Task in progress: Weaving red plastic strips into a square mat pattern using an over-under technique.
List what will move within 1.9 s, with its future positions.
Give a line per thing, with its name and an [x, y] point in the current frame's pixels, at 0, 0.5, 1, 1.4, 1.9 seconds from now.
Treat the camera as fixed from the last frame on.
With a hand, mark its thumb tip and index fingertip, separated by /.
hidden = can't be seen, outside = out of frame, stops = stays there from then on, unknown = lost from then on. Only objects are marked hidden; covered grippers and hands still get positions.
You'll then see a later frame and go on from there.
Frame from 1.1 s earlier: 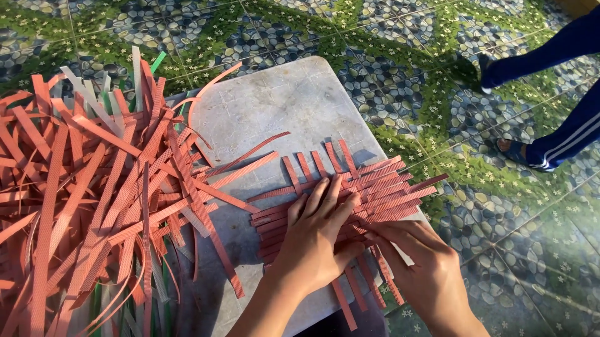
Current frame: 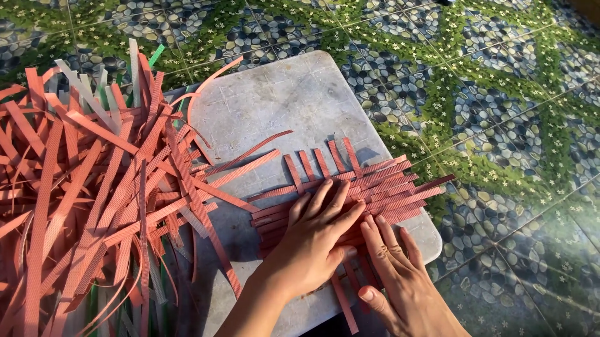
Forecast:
left hand: [343, 247]/[364, 205] [338, 248]/[363, 197] [344, 249]/[361, 201] [342, 247]/[361, 202] [357, 247]/[366, 198]
right hand: [360, 287]/[365, 222] [389, 232]/[389, 238] [375, 234]/[387, 234] [377, 235]/[395, 229] [414, 223]/[422, 244]

